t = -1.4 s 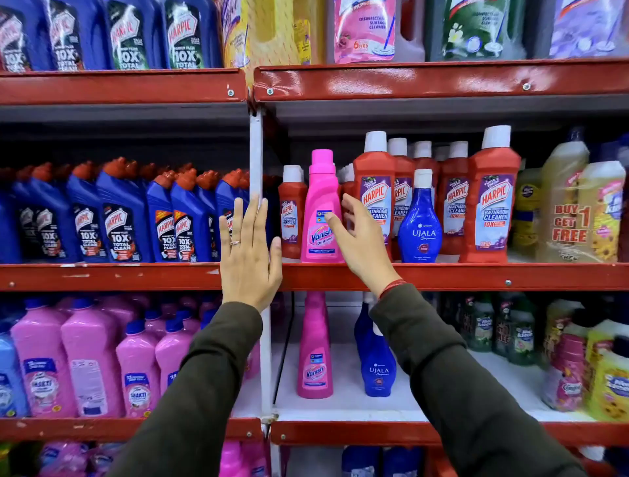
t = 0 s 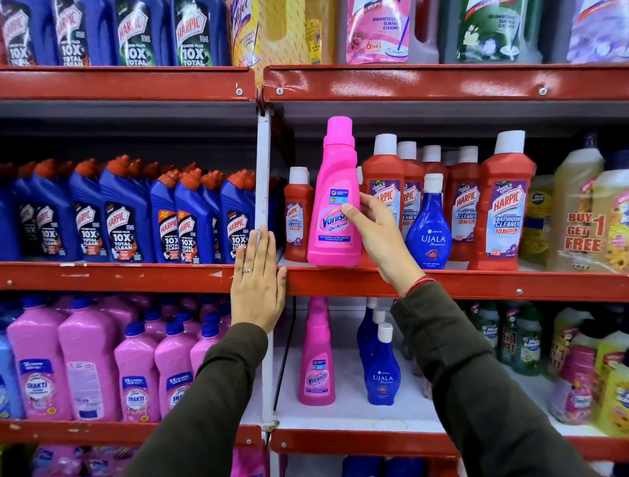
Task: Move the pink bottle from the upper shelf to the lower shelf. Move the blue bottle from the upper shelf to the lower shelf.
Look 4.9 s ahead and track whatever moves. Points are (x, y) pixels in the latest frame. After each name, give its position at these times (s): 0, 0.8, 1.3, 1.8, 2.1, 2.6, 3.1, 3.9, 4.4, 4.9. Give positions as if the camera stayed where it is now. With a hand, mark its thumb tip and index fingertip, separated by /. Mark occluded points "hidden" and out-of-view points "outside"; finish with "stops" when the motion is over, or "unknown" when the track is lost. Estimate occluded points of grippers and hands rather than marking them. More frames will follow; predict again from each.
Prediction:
pink Vanish bottle: (336, 197) (325, 347) (318, 367) (315, 372) (315, 371) (324, 371) stops
blue Ujala bottle: (429, 228) (429, 228) (429, 228) (429, 228) (429, 228) (429, 228) (429, 228) (429, 226) (437, 208) (419, 288)
left hand: (277, 265)/(264, 234) (277, 370)/(261, 335) (280, 405)/(260, 373) (278, 406)/(260, 374) (278, 406)/(260, 374) (285, 407)/(266, 371) (367, 277)/(351, 240) (367, 265)/(352, 232) (366, 266)/(352, 233) (360, 287)/(349, 250)
right hand: (344, 206)/(347, 197) (335, 368)/(339, 343) (325, 386)/(332, 366) (322, 389)/(328, 369) (321, 390)/(327, 370) (366, 369)/(372, 342) (424, 286)/(439, 258) (435, 236)/(441, 216) (448, 216)/(453, 195) (431, 299)/(434, 270)

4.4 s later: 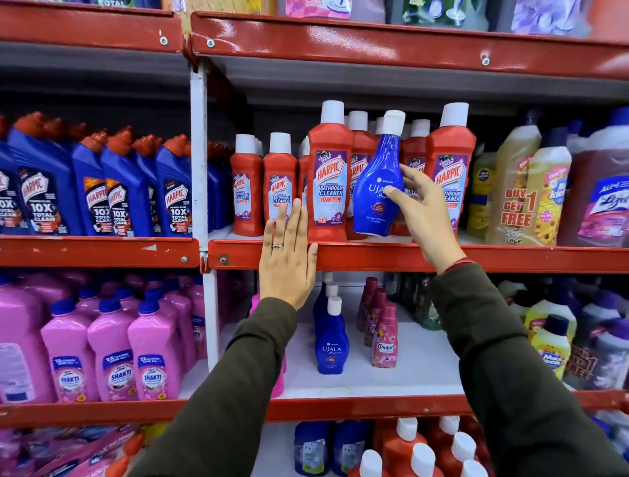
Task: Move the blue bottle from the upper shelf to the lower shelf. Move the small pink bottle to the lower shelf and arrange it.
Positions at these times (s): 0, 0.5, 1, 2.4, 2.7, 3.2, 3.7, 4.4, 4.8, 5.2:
blue Ujala bottle: (379, 181) (356, 261) (334, 343) (345, 350) stops
small pink Comfort bottle: (503, 347) (503, 347) (503, 347) (503, 347) (503, 347) (502, 344) (486, 345) (398, 356) stops
left hand: (308, 239)/(296, 205) (301, 261)/(289, 223) (276, 359)/(260, 325) (341, 380)/(329, 344) (354, 383)/(342, 346) stops
right hand: (388, 189)/(396, 168) (366, 271)/(372, 242) (342, 355)/(344, 328) (391, 369)/(396, 346) (459, 354)/(475, 335) (495, 335)/(515, 328) (487, 337)/(501, 326) (390, 341)/(410, 332) (384, 343)/(404, 332) (404, 347)/(412, 337)

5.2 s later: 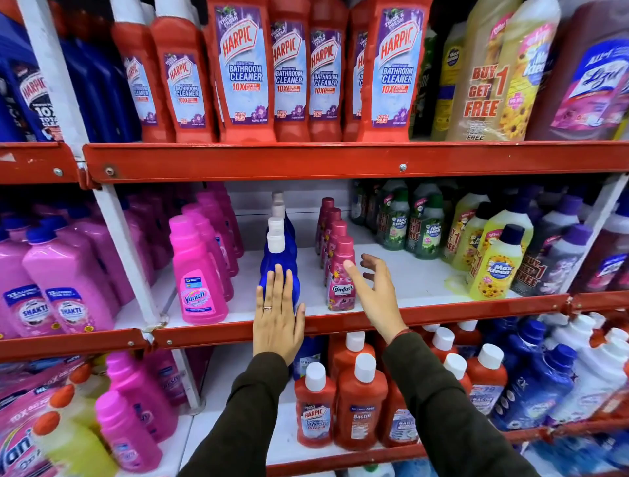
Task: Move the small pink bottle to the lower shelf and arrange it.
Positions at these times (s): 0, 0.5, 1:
left hand: (296, 303)/(280, 270) (330, 271)/(327, 266) (333, 271)/(337, 271)
right hand: (347, 265)/(360, 255) (365, 269)/(349, 269) (361, 273)/(344, 270)

